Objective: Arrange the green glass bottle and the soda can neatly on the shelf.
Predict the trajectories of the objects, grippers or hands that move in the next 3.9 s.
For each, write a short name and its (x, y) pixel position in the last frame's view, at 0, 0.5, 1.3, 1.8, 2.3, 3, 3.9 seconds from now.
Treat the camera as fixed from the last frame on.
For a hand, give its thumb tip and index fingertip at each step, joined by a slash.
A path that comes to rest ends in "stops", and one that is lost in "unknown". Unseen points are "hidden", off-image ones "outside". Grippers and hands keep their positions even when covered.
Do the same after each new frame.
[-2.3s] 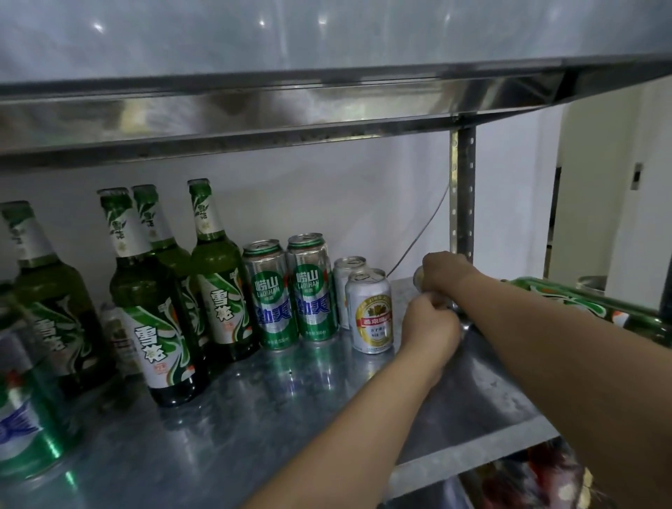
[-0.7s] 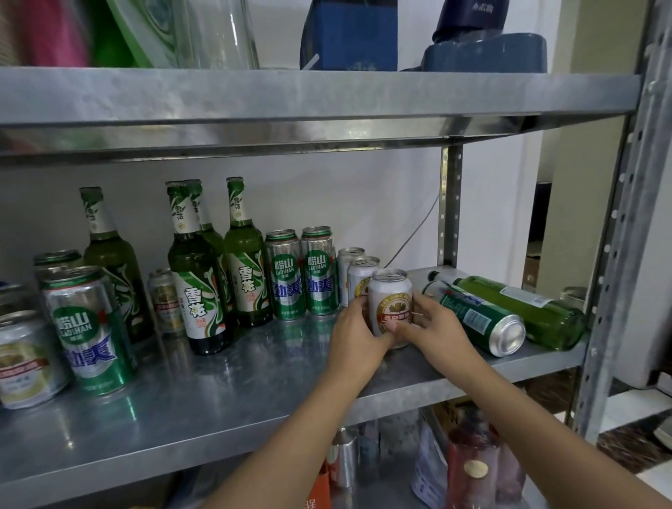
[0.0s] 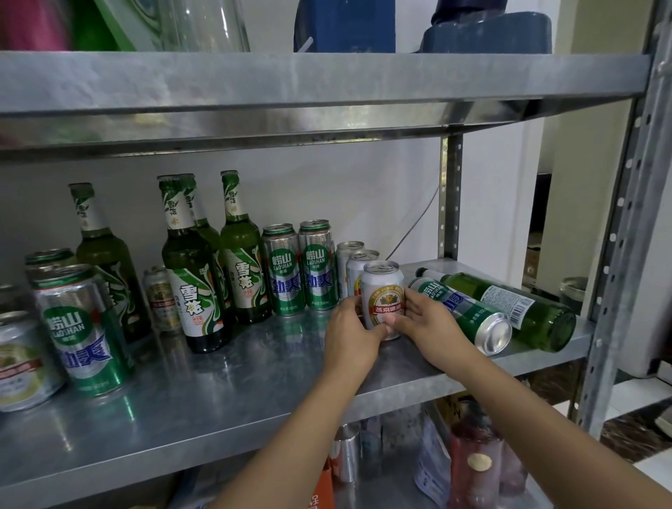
green glass beer bottle: (506, 309) (506, 309) (520, 317) (508, 301) (548, 276) (232, 368) (219, 273)
left hand: (393, 323)/(367, 298) (394, 323)/(367, 297) (476, 303)/(494, 300) (469, 305)/(491, 297) (476, 288)/(499, 288) (264, 289)/(293, 280) (280, 261)/(212, 248)
right hand: (387, 320)/(385, 294) (386, 320)/(387, 290) (485, 305)/(501, 301) (479, 303)/(504, 298) (504, 286)/(523, 253) (259, 346)/(262, 341) (226, 347)/(258, 305)

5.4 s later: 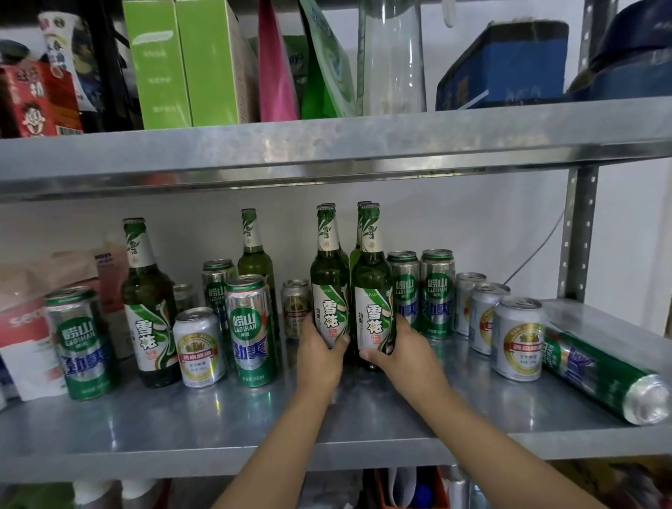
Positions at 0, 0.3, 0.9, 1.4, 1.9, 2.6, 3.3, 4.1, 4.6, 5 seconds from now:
tall green and silver can: (601, 375) (601, 375) (601, 375) (601, 375) (601, 375) (576, 365) (612, 324) (427, 350) (426, 328) (429, 331)
left hand: (346, 337)/(323, 312) (348, 341)/(323, 317) (346, 340)/(324, 320) (348, 341)/(326, 321) (474, 338)/(471, 317) (541, 373)/(541, 354) (608, 377)/(603, 356) (458, 357)/(430, 331) (445, 354)/(432, 324) (448, 354)/(428, 321)
right hand: (361, 353)/(385, 321) (365, 347)/(384, 320) (363, 344)/(383, 317) (363, 345)/(383, 317) (500, 307)/(508, 283) (571, 374)/(591, 355) (613, 342)/(640, 327) (420, 402)/(430, 343) (420, 367)/(433, 328) (421, 365)/(435, 335)

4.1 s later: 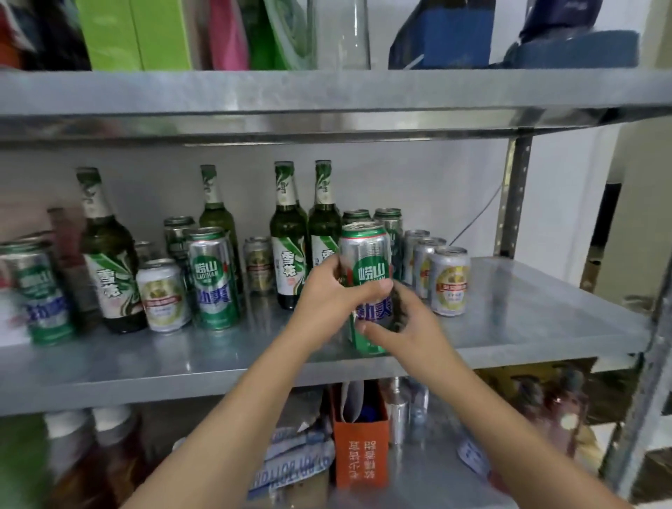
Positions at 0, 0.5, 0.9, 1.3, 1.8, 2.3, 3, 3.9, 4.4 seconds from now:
tall green and silver can: (369, 288) (372, 274) (375, 278) (373, 265) (367, 263) (365, 261) stops
left hand: (389, 286)/(369, 269) (384, 291)/(375, 268) (386, 291)/(373, 267) (368, 291)/(354, 269) (367, 290)/(348, 271) (369, 289)/(350, 270) (353, 283)/(343, 265) (169, 307)/(173, 272) (197, 291)/(181, 271)
right hand: (356, 323)/(370, 279) (363, 303)/(377, 272) (366, 303)/(379, 279) (362, 286)/(377, 267) (357, 283)/(368, 264) (356, 283)/(368, 264) (368, 275)/(392, 251) (192, 294)/(224, 271) (199, 292)/(230, 270)

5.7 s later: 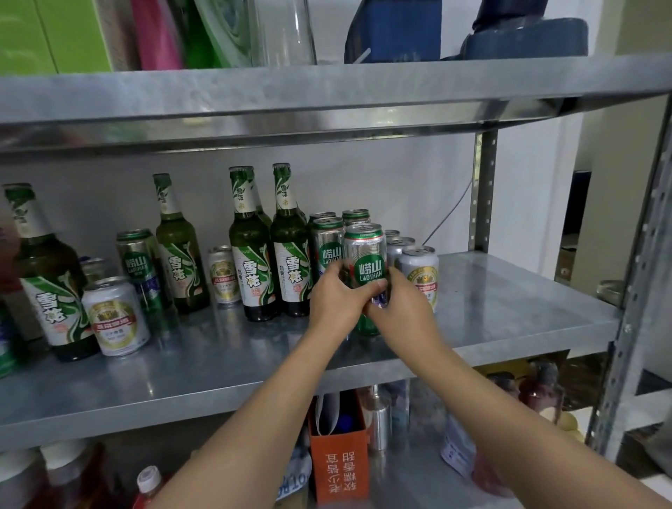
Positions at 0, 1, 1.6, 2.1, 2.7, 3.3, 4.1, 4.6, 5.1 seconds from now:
tall green and silver can: (366, 277) (369, 266) (367, 261) stops
left hand: (386, 281)/(360, 267) (373, 286)/(355, 264) (364, 289)/(347, 271) (361, 285)/(349, 272) (413, 292)/(396, 273) (421, 297)/(409, 289) (357, 288)/(352, 266) (203, 316)/(198, 295) (71, 345)/(68, 319)
right hand: (362, 300)/(372, 278) (373, 290)/(381, 284) (374, 288)/(380, 279) (374, 285)/(380, 276) (436, 253)/(456, 245) (409, 291)/(418, 267) (370, 270)/(384, 245) (205, 306)/(221, 281) (107, 322)/(143, 288)

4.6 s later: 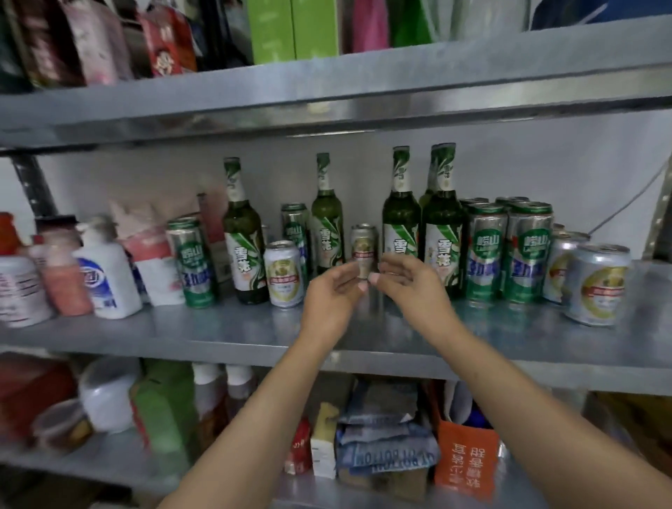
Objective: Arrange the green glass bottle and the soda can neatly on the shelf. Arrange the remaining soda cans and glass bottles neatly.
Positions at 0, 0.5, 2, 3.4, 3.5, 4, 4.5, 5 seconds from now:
short silver can with yellow label: (285, 274) (281, 273) outside (592, 242) (590, 245) (589, 237) stops
left hand: (364, 285)/(357, 265) (256, 291)/(253, 270) outside/(650, 206) (593, 203)/(614, 204) (595, 204)/(615, 204) (605, 208)/(620, 202) (610, 181)/(627, 177) (426, 227)/(439, 205)
right hand: (370, 276)/(380, 255) (281, 278)/(304, 253) (649, 214)/outside (579, 253)/(599, 238) (578, 255)/(599, 240) (595, 227)/(620, 210) (634, 169)/(642, 154) (425, 213)/(431, 196)

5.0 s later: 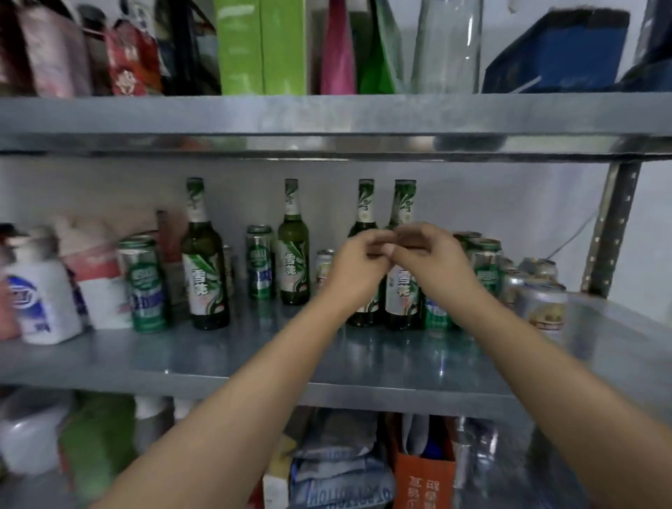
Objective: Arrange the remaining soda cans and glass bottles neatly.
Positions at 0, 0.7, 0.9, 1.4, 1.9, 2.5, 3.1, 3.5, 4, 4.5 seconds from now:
green glass beer bottle: (293, 250) (293, 250) (293, 250) (289, 250) (281, 258) (329, 261) (360, 266) (359, 273) stops
left hand: (386, 260)/(398, 239) (286, 270)/(281, 254) (281, 262)/(276, 247) (283, 267)/(270, 250) (292, 294)/(269, 275) (355, 306)/(326, 285) (362, 315)/(353, 296) (362, 319)/(352, 296) (371, 335)/(359, 294) (359, 335)/(357, 298)
right hand: (385, 247)/(391, 231) (283, 219)/(305, 203) (279, 202)/(309, 189) (279, 209)/(289, 208) (260, 215)/(271, 211) (305, 200)/(318, 195) (345, 301)/(365, 288) (343, 305)/(362, 295) (349, 324)/(364, 295) (353, 323)/(364, 293)

